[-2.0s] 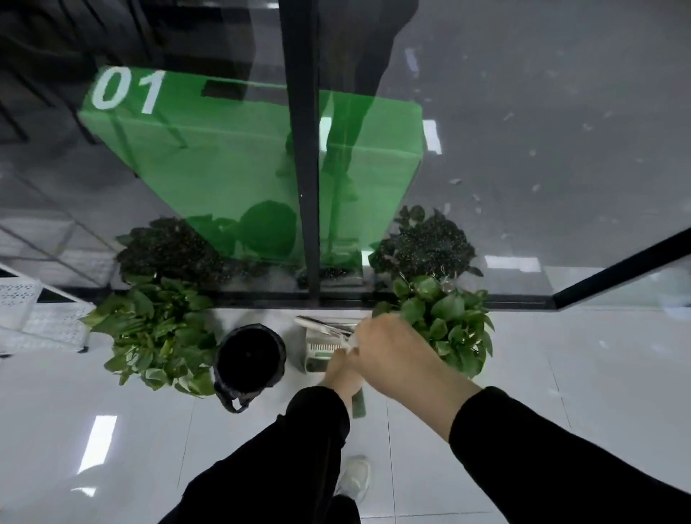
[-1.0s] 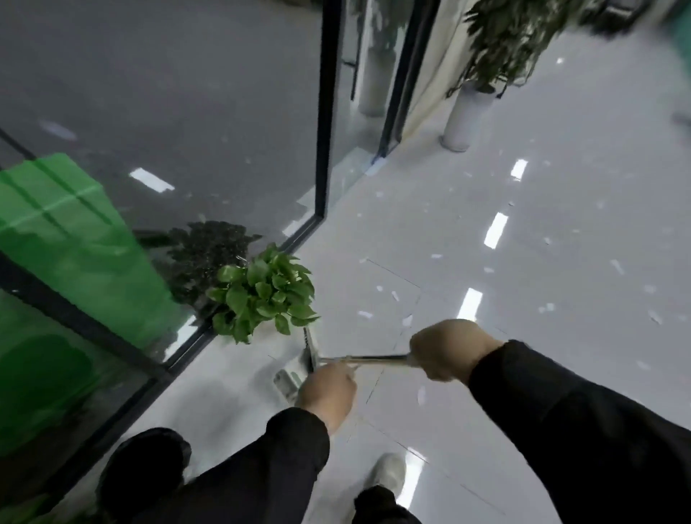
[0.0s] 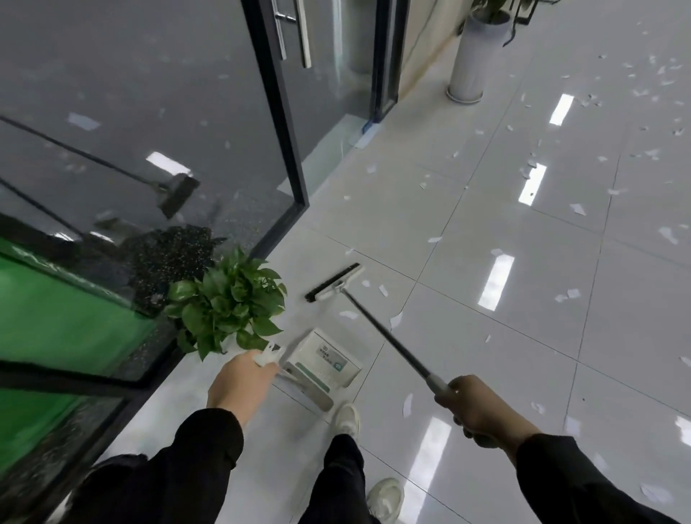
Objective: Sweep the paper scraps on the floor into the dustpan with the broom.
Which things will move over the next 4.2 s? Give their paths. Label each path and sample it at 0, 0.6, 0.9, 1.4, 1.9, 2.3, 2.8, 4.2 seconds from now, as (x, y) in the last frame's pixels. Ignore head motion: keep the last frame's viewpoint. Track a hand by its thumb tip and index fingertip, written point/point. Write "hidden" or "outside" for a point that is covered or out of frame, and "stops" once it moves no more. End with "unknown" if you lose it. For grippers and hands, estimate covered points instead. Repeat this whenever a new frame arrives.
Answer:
long-handled broom with black bristles: (389, 337) (391, 284) (442, 276) (503, 278) (492, 404) (521, 523) (629, 486) (520, 298)
white long-handled dustpan: (320, 367) (330, 296) (359, 286) (419, 297) (407, 425) outside outside (488, 319)
left hand: (272, 362)/(267, 361) (294, 290)/(288, 300) (322, 282)/(316, 298) (382, 307)/(380, 313) (369, 443)/(367, 446) outside outside (461, 323)/(457, 333)
right hand: (435, 388)/(461, 403) (445, 315)/(442, 321) (513, 299)/(508, 304) (561, 307)/(568, 313) (560, 436)/(566, 444) outside outside (564, 321)/(567, 328)

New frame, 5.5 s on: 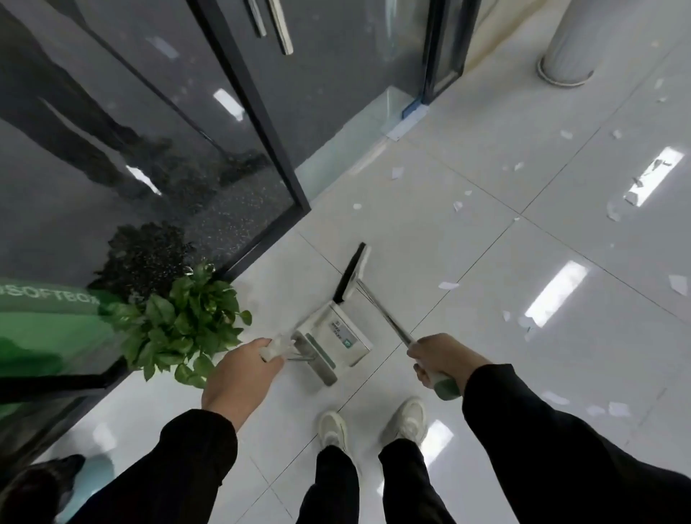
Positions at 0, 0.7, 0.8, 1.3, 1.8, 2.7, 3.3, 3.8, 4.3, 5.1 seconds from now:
long-handled broom with black bristles: (387, 317) (582, 386) (549, 348) (363, 198) (406, 159) (557, 142) (563, 85) outside outside outside
white long-handled dustpan: (330, 341) (365, 316) (356, 306) (309, 225) (336, 164) (438, 105) (512, 61) (606, 62) outside outside
left hand: (280, 352)/(277, 361) (325, 295)/(312, 307) (316, 285)/(306, 296) (274, 210)/(260, 225) (302, 153)/(294, 163) (416, 83)/(409, 92) (495, 41)/(476, 55) (588, 34)/(575, 43) outside outside
right hand: (424, 351)/(423, 351) (593, 453)/(597, 462) (559, 420)/(554, 425) (377, 239)/(375, 240) (423, 192)/(424, 191) (545, 178)/(536, 182) (564, 115)/(559, 116) outside outside/(688, 53) outside

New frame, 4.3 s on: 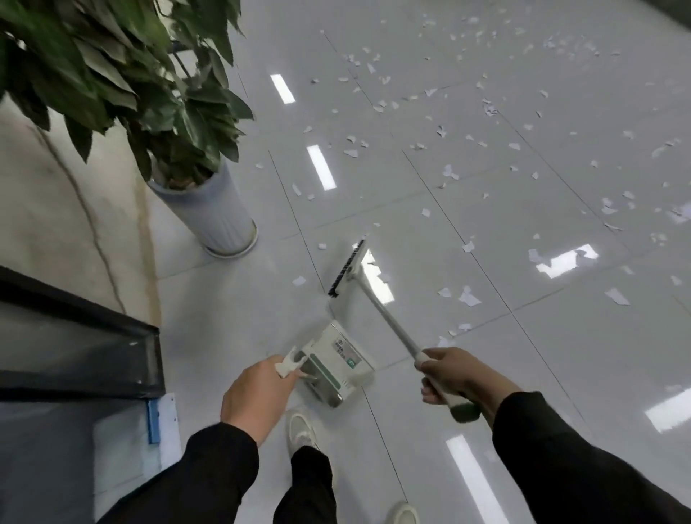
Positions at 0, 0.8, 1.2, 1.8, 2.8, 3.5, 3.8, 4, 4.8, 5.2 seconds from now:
long-handled broom with black bristles: (394, 325) (384, 258) (519, 273) (465, 197) (425, 162) (539, 141) (463, 100) (405, 82) (310, 86) (396, 60)
white long-handled dustpan: (334, 363) (286, 265) (382, 218) (381, 182) (350, 147) (438, 120) (407, 104) (372, 103) (302, 89) (336, 65)
left hand: (296, 363)/(290, 382) (261, 262)/(250, 274) (367, 200)/(357, 214) (354, 169)/(348, 179) (330, 140)/(323, 149) (411, 106)/(404, 116) (381, 97)/(375, 108) (345, 98)/(342, 111) (280, 94)/(281, 100) (318, 60)/(318, 68)
right hand: (419, 368)/(415, 370) (408, 291)/(403, 293) (544, 307)/(541, 306) (479, 228)/(471, 229) (444, 179)/(442, 186) (552, 162)/(548, 165) (478, 124)/(476, 125) (424, 104)/(423, 104) (331, 96)/(332, 97) (420, 65)/(420, 66)

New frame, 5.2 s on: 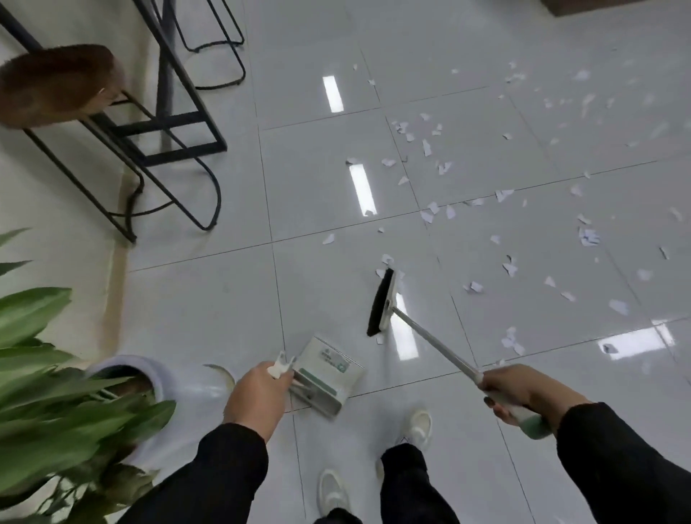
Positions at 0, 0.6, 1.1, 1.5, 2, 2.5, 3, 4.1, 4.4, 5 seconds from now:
long-handled broom with black bristles: (443, 350) (519, 271) (323, 194) (379, 188) (479, 203) (382, 66) (328, 56) outside outside outside
white long-handled dustpan: (324, 374) (384, 275) (284, 209) (282, 180) (343, 143) (330, 75) (278, 34) outside outside outside
left hand: (290, 365)/(288, 384) (335, 257)/(330, 283) (252, 197)/(247, 215) (262, 169)/(254, 181) (320, 126)/(307, 138) (306, 62)/(295, 75) (267, 27)/(258, 34) outside outside outside
right hand: (488, 392)/(487, 396) (561, 318)/(556, 324) (349, 223)/(349, 222) (394, 218)/(392, 223) (482, 226)/(479, 235) (385, 89)/(384, 90) (332, 73)/(331, 75) outside outside outside

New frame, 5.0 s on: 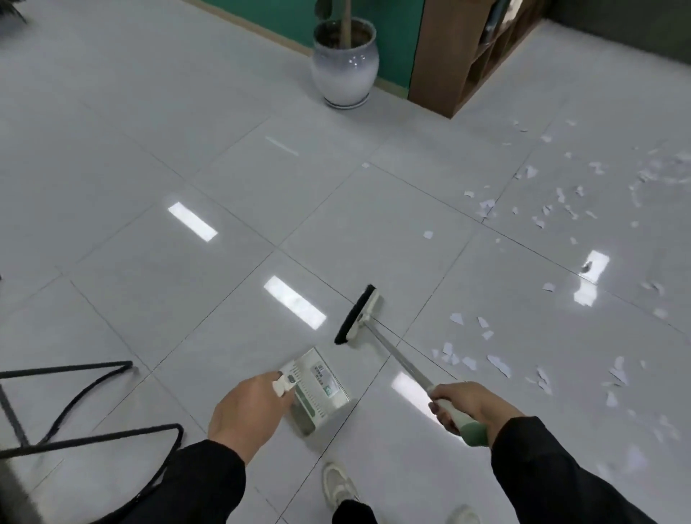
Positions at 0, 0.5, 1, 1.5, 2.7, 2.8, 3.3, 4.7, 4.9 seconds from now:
long-handled broom with black bristles: (404, 362) (617, 422) outside outside (511, 160) (503, 162) (640, 202) (393, 70) (431, 72)
white long-handled dustpan: (312, 391) (453, 378) (586, 365) (636, 364) (490, 156) (483, 156) (530, 146) (372, 55) (385, 57)
left hand: (289, 382)/(282, 401) (423, 350)/(409, 362) (559, 336)/(546, 346) (615, 335)/(604, 342) (470, 151)/(464, 159) (461, 151)/(456, 159) (507, 135)/(506, 143) (359, 44)/(355, 57) (375, 44)/(366, 57)
right hand: (432, 401)/(432, 405) (647, 472)/(646, 483) outside outside (525, 189)/(522, 189) (519, 190)/(515, 189) (669, 229)/(669, 233) (403, 84)/(403, 84) (439, 87)/(439, 86)

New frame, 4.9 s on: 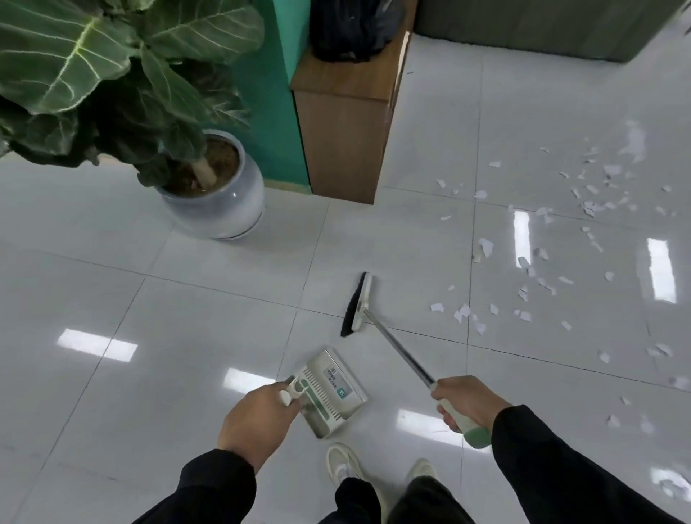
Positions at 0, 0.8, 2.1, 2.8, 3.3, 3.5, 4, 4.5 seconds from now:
long-handled broom with black bristles: (405, 354) (682, 324) (615, 213) (606, 130) (521, 97) (546, 101) (667, 148) outside
white long-handled dustpan: (326, 392) (523, 282) (518, 149) (555, 121) (507, 81) (511, 76) (569, 82) (600, 83)
left hand: (300, 384)/(289, 396) (495, 254)/(484, 271) (512, 133)/(501, 139) (526, 104)/(523, 113) (484, 75)/(485, 80) (491, 68)/(489, 75) (546, 67)/(538, 75) (578, 64)/(571, 73)
right hand: (438, 403)/(439, 403) outside (620, 245)/(621, 242) (610, 157)/(609, 160) (530, 117)/(532, 117) (563, 121)/(562, 123) (679, 166)/(679, 171) (684, 174)/(686, 171)

